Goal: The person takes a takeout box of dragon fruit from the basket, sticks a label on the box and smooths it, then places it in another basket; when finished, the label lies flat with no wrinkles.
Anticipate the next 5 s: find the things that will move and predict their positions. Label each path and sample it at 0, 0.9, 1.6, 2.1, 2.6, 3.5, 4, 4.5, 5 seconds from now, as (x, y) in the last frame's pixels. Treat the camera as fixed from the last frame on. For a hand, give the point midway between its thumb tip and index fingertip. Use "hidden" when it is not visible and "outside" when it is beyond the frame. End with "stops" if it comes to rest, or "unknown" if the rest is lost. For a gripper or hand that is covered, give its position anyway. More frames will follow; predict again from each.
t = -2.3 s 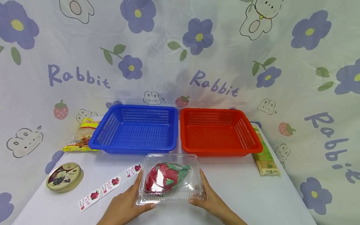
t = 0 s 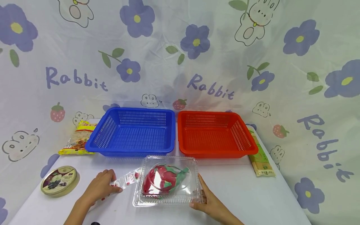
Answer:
white label backing strip: (112, 186) (110, 191) (112, 182) (127, 183) (154, 185) (157, 187) (153, 189) (118, 189) (103, 192)
dragon fruit label sticker: (133, 178) (132, 178) (124, 175) (143, 168) (168, 170) (169, 174) (172, 173) (178, 168) (181, 167)
left hand: (113, 189) (113, 190) (110, 184) (128, 179) (153, 182) (159, 187) (151, 190) (113, 187) (101, 190)
right hand: (191, 190) (191, 190) (196, 183) (196, 169) (165, 180) (162, 178) (163, 180) (174, 171) (176, 174)

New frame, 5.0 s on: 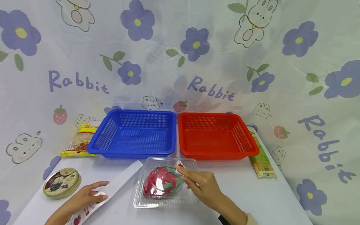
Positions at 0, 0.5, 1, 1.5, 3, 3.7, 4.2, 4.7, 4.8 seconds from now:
dragon fruit label sticker: (181, 168) (174, 172) stops
left hand: (102, 191) (113, 187) (115, 179) (144, 170) (165, 174) (141, 176) (139, 182) stops
right hand: (176, 175) (169, 178) (168, 177) (168, 177) (175, 196) (190, 182) unknown

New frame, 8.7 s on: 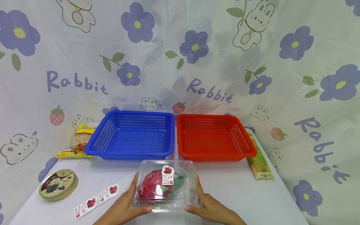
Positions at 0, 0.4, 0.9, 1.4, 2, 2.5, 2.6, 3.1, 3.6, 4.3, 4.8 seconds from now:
clear takeout box of dragon fruit: (166, 185) (166, 185) (166, 184) (166, 184) (167, 183) (168, 182) (168, 182) (169, 181) (170, 180) (171, 180) (173, 179)
dragon fruit label sticker: (168, 175) (167, 175) (168, 174) (168, 174) (168, 173) (169, 172) (169, 172) (170, 170) (171, 170) (173, 169) (174, 168)
right hand: (188, 191) (188, 191) (188, 191) (189, 191) (190, 189) (191, 186) (191, 186) (194, 182) (195, 181) (196, 178) (198, 175)

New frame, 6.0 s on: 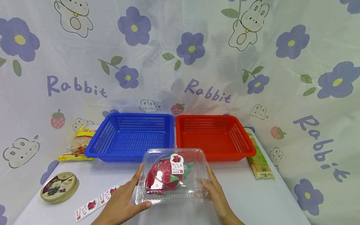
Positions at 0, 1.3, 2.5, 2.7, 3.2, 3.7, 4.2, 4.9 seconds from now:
clear takeout box of dragon fruit: (175, 176) (178, 172) (182, 162) (182, 161) (185, 157) (187, 154) (190, 151) (192, 148)
dragon fruit label sticker: (177, 164) (181, 160) (185, 152) (186, 151) (189, 147) (190, 144) (192, 141) (194, 138)
right hand: (202, 171) (206, 166) (210, 160) (211, 160) (213, 156) (215, 154) (216, 150) (218, 147)

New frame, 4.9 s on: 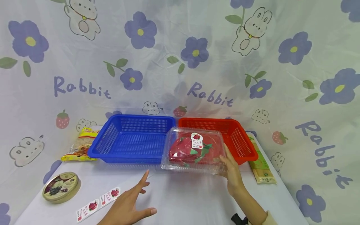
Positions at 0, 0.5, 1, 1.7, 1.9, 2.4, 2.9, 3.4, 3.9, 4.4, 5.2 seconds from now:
clear takeout box of dragon fruit: (195, 150) (196, 149) (197, 149) (195, 149) (195, 149) (196, 149) (198, 146) (201, 144) (201, 144) (203, 143) (206, 141)
dragon fruit label sticker: (197, 141) (198, 139) (199, 138) (198, 139) (197, 139) (198, 139) (201, 136) (203, 134) (203, 134) (204, 132) (207, 130)
left hand: (150, 190) (155, 181) (160, 175) (162, 165) (164, 160) (167, 157) (170, 153) (173, 150) (173, 150) (175, 149) (179, 146)
right hand: (220, 150) (221, 148) (222, 148) (220, 148) (220, 148) (221, 148) (223, 146) (225, 144) (224, 143) (226, 141) (228, 138)

